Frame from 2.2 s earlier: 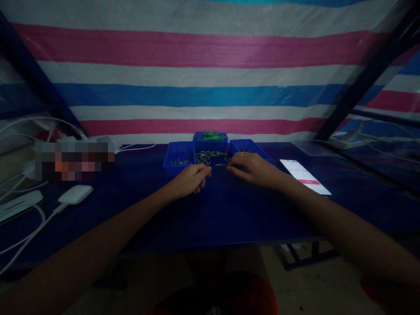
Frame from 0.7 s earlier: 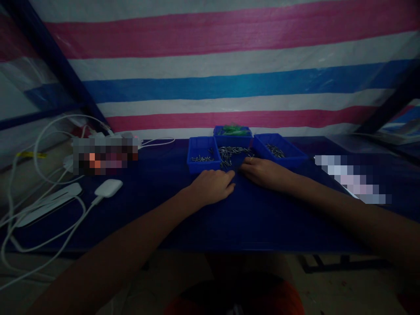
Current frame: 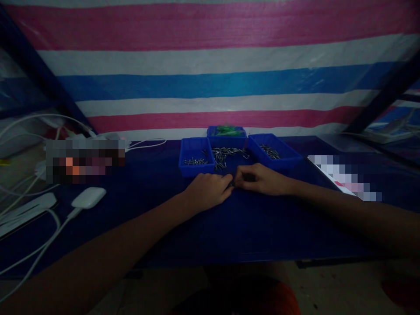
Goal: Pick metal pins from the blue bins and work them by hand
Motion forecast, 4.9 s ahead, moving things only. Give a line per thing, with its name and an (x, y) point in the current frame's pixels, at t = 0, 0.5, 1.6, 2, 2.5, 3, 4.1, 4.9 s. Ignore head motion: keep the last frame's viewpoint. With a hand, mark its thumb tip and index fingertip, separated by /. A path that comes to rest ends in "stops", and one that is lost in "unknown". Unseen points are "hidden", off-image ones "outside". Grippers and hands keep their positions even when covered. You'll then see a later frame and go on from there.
thin metal pin: (234, 183) (240, 185) (239, 184) (239, 183) (240, 182) (242, 181) (237, 187) (239, 179)
left hand: (231, 189)/(226, 186) (235, 188)/(231, 189) (236, 188)/(226, 189) (230, 185)/(227, 186) (231, 184)/(228, 184) (239, 186)/(238, 181) (235, 191)/(236, 187) (231, 183)/(230, 182)
right hand: (237, 187)/(239, 187) (247, 188)/(246, 189) (247, 187)/(248, 189) (248, 186)/(250, 188) (248, 186)/(250, 187) (247, 186)/(249, 190) (246, 191)/(244, 189) (249, 182)/(248, 182)

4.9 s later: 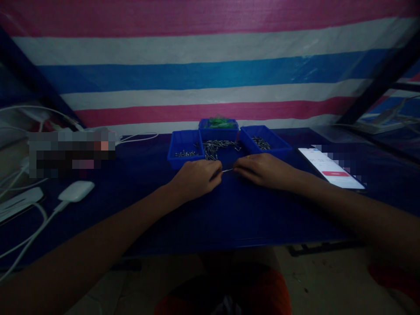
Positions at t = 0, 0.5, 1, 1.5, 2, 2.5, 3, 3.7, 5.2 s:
left hand: (220, 174)/(219, 174) (220, 174)/(220, 171) (221, 170)/(218, 172) (226, 173)/(222, 171) (225, 175)/(226, 170) (229, 180)/(232, 177) (226, 178)/(222, 176) (221, 175)/(218, 176) (219, 177)/(216, 178)
right hand: (237, 173)/(237, 173) (238, 174)/(235, 174) (235, 171)/(240, 174) (235, 172)/(240, 175) (235, 172)/(235, 172) (235, 176)/(233, 175) (235, 179)/(232, 179) (239, 172)/(237, 173) (237, 182)/(239, 181)

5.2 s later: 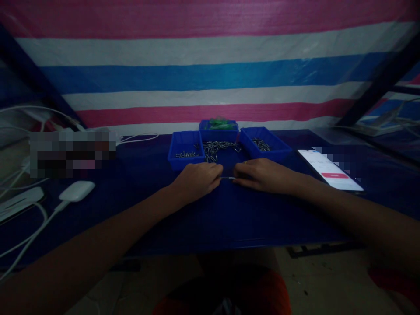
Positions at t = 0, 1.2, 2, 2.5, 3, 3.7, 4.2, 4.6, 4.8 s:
left hand: (219, 178)/(216, 179) (222, 173)/(216, 175) (221, 173)/(217, 174) (220, 175)/(218, 173) (219, 173)/(216, 171) (219, 173)/(218, 165) (218, 177)/(215, 177) stops
right hand: (237, 182)/(239, 182) (236, 175)/(241, 178) (237, 173)/(241, 177) (238, 176)/(237, 175) (238, 177)/(236, 173) (244, 165)/(239, 161) (250, 151)/(246, 147) (236, 172)/(229, 164) (231, 170)/(228, 156)

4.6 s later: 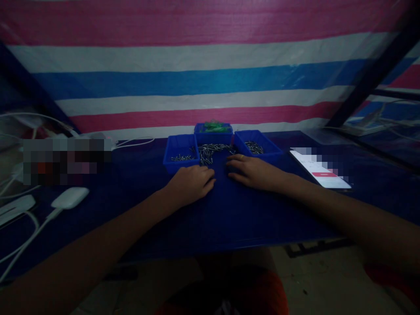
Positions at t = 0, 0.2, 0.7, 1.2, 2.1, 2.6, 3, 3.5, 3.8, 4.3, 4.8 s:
left hand: (214, 180)/(210, 180) (213, 180)/(209, 180) (214, 181)/(211, 180) (213, 181)/(210, 180) (213, 181)/(210, 180) (216, 182)/(212, 180) (216, 181)/(210, 183) (217, 179)/(214, 177) (221, 184)/(221, 178) stops
right hand: (230, 174)/(224, 166) (226, 172)/(223, 158) (225, 169)/(227, 157) (225, 168)/(226, 160) (235, 172)/(225, 168) (231, 180)/(227, 179) (231, 180)/(228, 179) (233, 179)/(233, 181) (231, 182)/(230, 183) stops

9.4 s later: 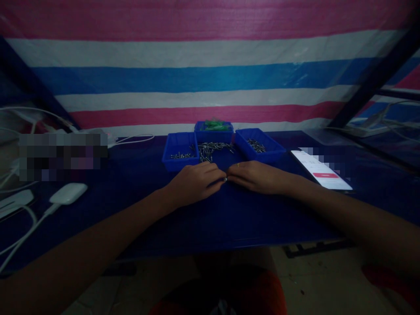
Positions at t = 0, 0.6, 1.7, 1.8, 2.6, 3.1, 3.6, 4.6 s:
left hand: (222, 182)/(224, 179) (219, 184)/(218, 182) (218, 179)/(215, 179) (217, 178)/(214, 178) (214, 178)/(213, 178) stops

